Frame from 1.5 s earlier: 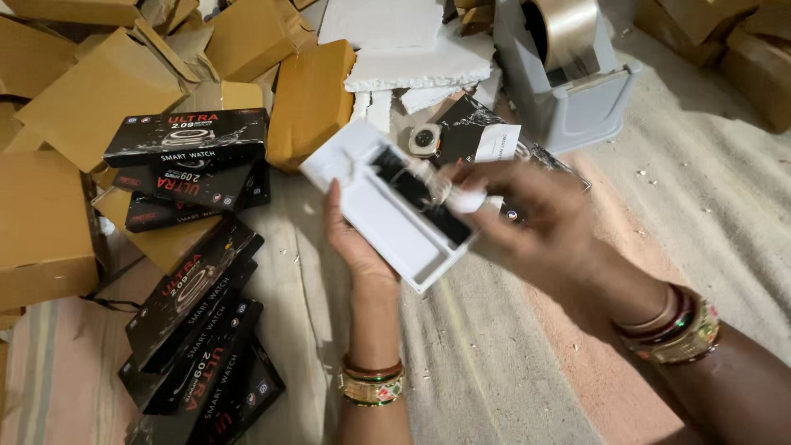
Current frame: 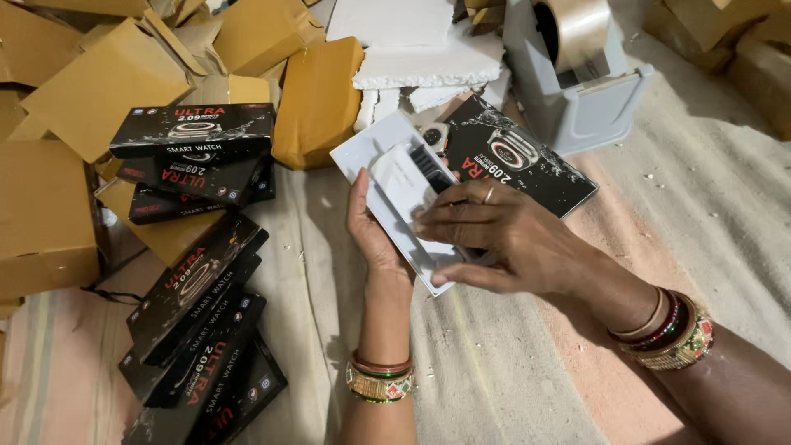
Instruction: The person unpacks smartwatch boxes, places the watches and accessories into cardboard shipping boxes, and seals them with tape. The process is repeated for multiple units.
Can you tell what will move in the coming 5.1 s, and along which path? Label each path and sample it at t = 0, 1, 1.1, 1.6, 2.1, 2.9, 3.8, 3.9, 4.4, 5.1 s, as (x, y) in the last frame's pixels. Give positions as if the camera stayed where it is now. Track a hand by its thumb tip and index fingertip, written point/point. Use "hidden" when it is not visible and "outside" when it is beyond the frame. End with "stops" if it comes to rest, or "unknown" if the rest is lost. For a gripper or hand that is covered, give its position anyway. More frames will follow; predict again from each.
white plastic watch tray: (402, 198) (400, 220) (404, 223) (406, 223) (398, 216) (408, 216) (454, 242) (457, 243) (449, 238) (442, 230)
white instruction leaflet: (410, 198) (403, 246) (406, 246) (448, 258) (459, 252) (390, 221) (436, 257) (439, 259) (438, 253) (444, 254)
smartwatch body: (433, 135) (474, 81) (509, 79) (519, 106) (496, 125) (485, 96) (447, 129) (438, 143) (421, 156) (408, 151)
left hand: (359, 173)/(399, 149) (347, 167)/(414, 151) (352, 166)/(417, 149) (368, 165)/(429, 155) (351, 168)/(410, 152) (375, 190)/(421, 161) (425, 234)/(470, 212) (432, 232)/(455, 214) (424, 223)/(431, 220) (412, 214)/(421, 216)
right hand: (443, 264)/(429, 225) (487, 72)/(466, 85) (540, 40)/(492, 77) (603, 22)/(473, 35) (486, 106)/(466, 96) (503, 73)/(487, 88) (448, 140)/(443, 121) (441, 152)/(438, 136) (445, 157)/(425, 135) (439, 166)/(441, 148)

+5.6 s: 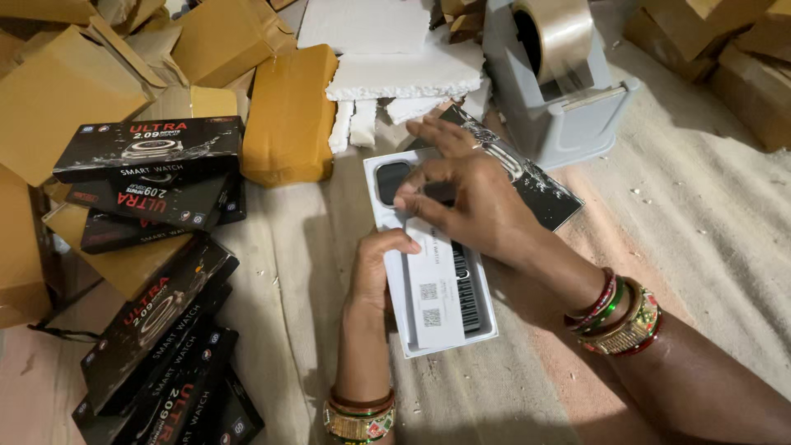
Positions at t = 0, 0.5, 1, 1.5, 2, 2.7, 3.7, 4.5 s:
white plastic watch tray: (429, 253) (360, 224) (350, 217) (369, 244) hidden hidden hidden hidden
white instruction leaflet: (431, 283) (374, 237) (373, 228) hidden hidden hidden hidden hidden
smartwatch body: (395, 182) (299, 191) (286, 193) hidden hidden hidden hidden hidden
black smartwatch box lid: (507, 171) (477, 179) (446, 147) (379, 216) (396, 223) (453, 229) (512, 296) (508, 70)
brown cardboard shipping box: hidden hidden hidden hidden hidden hidden (311, 103) (368, 243)
left hand: (405, 243)/(415, 226) (284, 205)/(329, 170) (264, 218)/(307, 169) (309, 201)/(344, 166) (360, 185)/(390, 174) (380, 154)/(330, 141) (215, 142)/(231, 131) (428, 286)/(399, 171)
right hand: (410, 204)/(413, 193) (460, 201)/(464, 129) (445, 178)/(458, 111) (389, 255)/(395, 174) (396, 267)/(398, 182) (437, 203)/(436, 145) (481, 232)/(425, 173) (543, 66)/outside

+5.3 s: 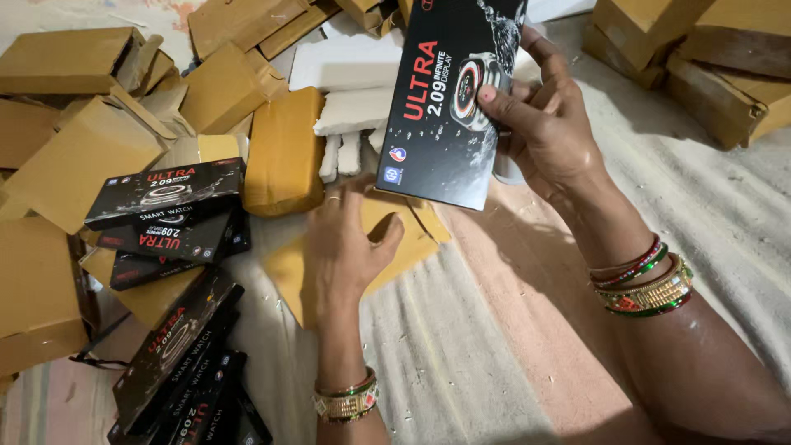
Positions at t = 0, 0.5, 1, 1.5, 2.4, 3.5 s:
black smartwatch box lid: (452, 96) (451, 115) (460, 109) (454, 104) (461, 102) (391, 179)
left hand: (399, 217)/(371, 185) (442, 236)/(401, 214) (431, 248)/(364, 179) (428, 231)/(335, 170) (420, 230)/(362, 178) (423, 234)/(334, 160)
right hand: (483, 92)/(518, 31) (453, 129)/(486, 93) (450, 128)/(496, 85) (438, 137)/(488, 87) (462, 117)/(506, 68) (404, 180)/(413, 141)

